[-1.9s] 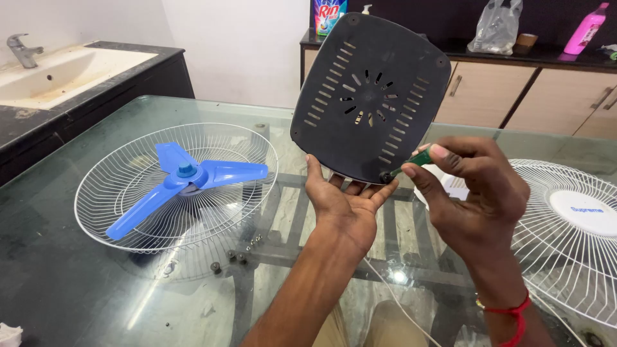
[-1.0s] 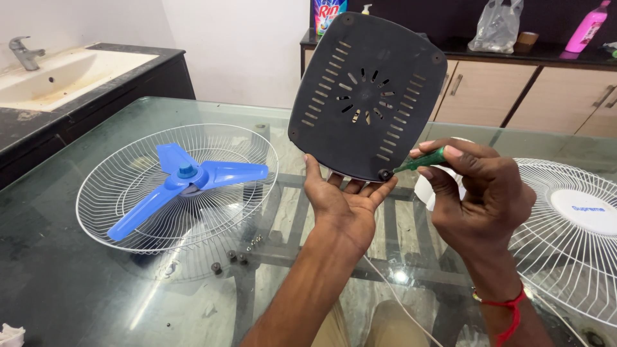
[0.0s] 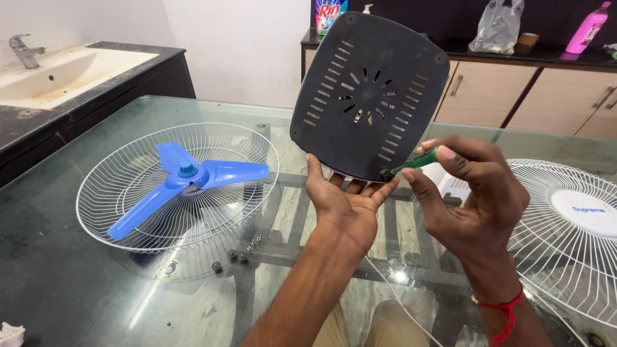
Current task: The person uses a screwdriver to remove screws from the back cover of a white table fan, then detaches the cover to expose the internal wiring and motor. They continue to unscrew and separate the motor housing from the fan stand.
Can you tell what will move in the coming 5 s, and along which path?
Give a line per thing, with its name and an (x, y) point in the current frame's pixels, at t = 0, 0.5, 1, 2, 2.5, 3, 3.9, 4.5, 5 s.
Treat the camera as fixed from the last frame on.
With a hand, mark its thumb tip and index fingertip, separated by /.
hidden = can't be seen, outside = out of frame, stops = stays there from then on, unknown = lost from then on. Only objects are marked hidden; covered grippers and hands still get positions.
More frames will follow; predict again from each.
right hand: (408, 178)/(442, 161) (415, 174)/(443, 158) (416, 164)/(446, 154) (423, 170)/(446, 150) (415, 168)/(434, 153) (409, 171)/(436, 154) (422, 165)/(444, 152) (415, 169)/(434, 151) (413, 172)/(433, 150)

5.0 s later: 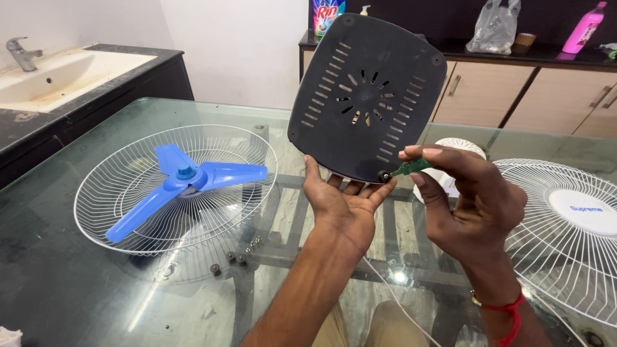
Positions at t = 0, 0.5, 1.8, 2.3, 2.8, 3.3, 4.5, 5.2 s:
green screwdriver: (415, 166) (421, 162) (420, 161) (424, 160) (423, 161) (424, 163) (446, 156) (428, 182)
right hand: (411, 172)/(430, 150) (420, 167)/(441, 146) (404, 177)/(437, 152) (419, 167)/(443, 143) (410, 175)/(439, 144) (418, 169)/(435, 144) (442, 159)/(466, 125) (387, 186)/(396, 159)

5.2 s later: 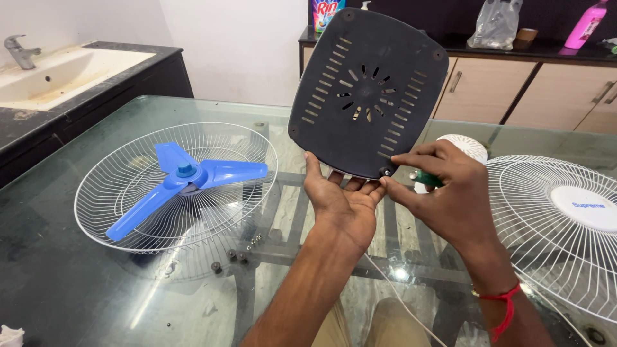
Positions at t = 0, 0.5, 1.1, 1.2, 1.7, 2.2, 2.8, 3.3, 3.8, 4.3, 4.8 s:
table fan body with black vented base: (368, 94) (369, 95) (369, 95) (368, 95) (369, 94) (370, 96) (378, 103) (361, 124) (364, 129) (364, 144) (365, 164)
green screwdriver: (427, 179) (413, 186) (422, 186) (425, 185) (474, 167) (487, 163) (450, 171) (458, 168) (466, 167) (456, 177) (444, 186)
small black rubber foot with screw: (386, 172) (386, 172) (390, 171) (390, 170) (420, 154) (434, 150) (403, 161) (409, 160) (416, 162) (411, 178) (407, 197)
left hand: (305, 154)/(353, 154) (305, 156)/(354, 154) (306, 157)/(352, 156) (306, 157)/(352, 156) (307, 155)/(352, 158) (309, 159)/(352, 162) (317, 163)/(368, 165) (360, 117)/(277, 107) (324, 159)/(314, 139) (328, 173)/(319, 151) (329, 193)/(320, 169)
right hand: (386, 183)/(395, 156) (403, 180)/(388, 163) (413, 179)/(392, 158) (407, 179)/(393, 157) (420, 168)/(426, 151) (436, 161)/(441, 149) (407, 171)/(408, 162) (412, 168)/(416, 158) (418, 169)/(422, 161) (414, 186)/(415, 178) (411, 205)/(410, 197)

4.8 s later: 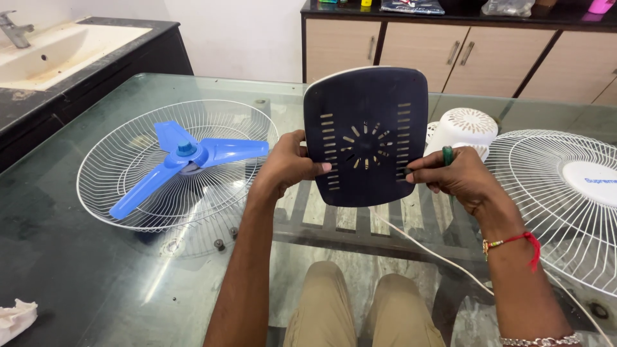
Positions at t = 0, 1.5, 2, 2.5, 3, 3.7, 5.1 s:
table fan body with black vented base: (365, 138) (367, 161) stops
green screwdriver: (447, 159) (474, 152) (458, 162) (447, 168) (447, 173) (418, 175) (409, 183)
small black rubber foot with screw: (408, 171) (432, 160) (410, 151) (400, 153) (390, 157) hidden hidden
left hand: (327, 168)/(318, 144) (357, 131)/(337, 103) (407, 144)/(404, 136) (398, 151)/(395, 143) (376, 158)/(377, 155) (298, 196)/(295, 195) (213, 248)/(215, 244)
right hand: (413, 179)/(412, 171) (439, 169)/(439, 156) (412, 157)/(416, 136) (397, 157)/(409, 123) (396, 175)/(397, 144) (377, 172)/(377, 155) (377, 190)/(375, 171)

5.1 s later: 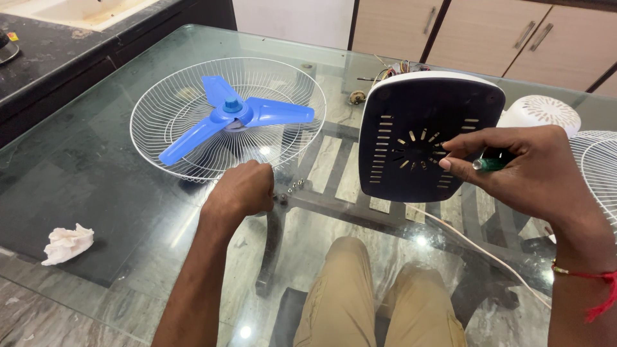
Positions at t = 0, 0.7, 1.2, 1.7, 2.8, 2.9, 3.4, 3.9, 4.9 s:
table fan body with black vented base: (426, 139) (426, 139) (420, 139) (430, 138) (441, 155) stops
green screwdriver: (490, 165) (514, 133) (561, 96) (550, 101) (610, 59) outside (590, 63) (575, 52) (559, 51)
left hand: (260, 203)/(262, 199) (331, 165)/(322, 145) (399, 126)/(369, 63) (404, 101)/(403, 63) (467, 133)/(473, 66) (465, 138)/(473, 73) (461, 138)/(473, 78) (459, 139)/(475, 78) (460, 137)/(480, 78)
right hand: (449, 168)/(450, 148) (486, 161)/(475, 126) (539, 95)/(540, 84) (561, 83)/(529, 98) (608, 48)/outside outside (576, 49)/outside (554, 50)/outside (550, 54)/(611, 14)

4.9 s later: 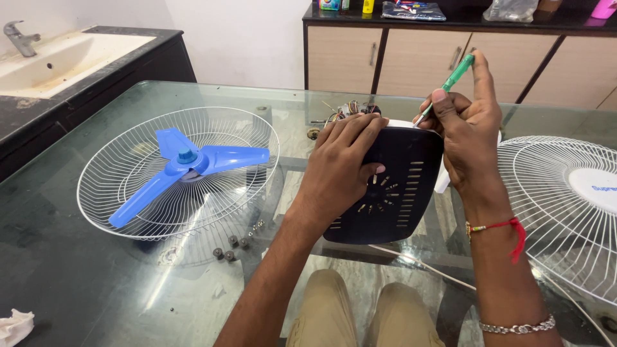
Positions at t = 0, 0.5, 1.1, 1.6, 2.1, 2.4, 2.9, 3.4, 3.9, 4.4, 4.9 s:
table fan body with black vented base: (383, 183) (383, 183) (374, 183) (369, 182) stops
green screwdriver: (446, 88) (445, 86) (437, 85) (398, 89) (371, 90) (362, 86) (350, 90) (342, 90) (446, 74) (468, 120) (440, 133)
left hand: (382, 169)/(384, 119) (381, 167)/(384, 118) (366, 162)/(345, 93) (367, 161)/(323, 79) (363, 160)/(311, 78) (363, 162)/(311, 79) (362, 162)/(309, 78) (360, 162)/(308, 81) (359, 164)/(312, 80) (337, 156)/(326, 123) (317, 146)/(318, 135)
right hand: (437, 92)/(479, 55) (437, 91)/(474, 53) (422, 91)/(473, 49) (380, 97)/(437, 58) (354, 98)/(404, 55) (357, 97)/(384, 44) (343, 100)/(372, 46) (340, 102)/(360, 47) (432, 81)/(493, 37) (455, 129)/(488, 89) (430, 152)/(434, 133)

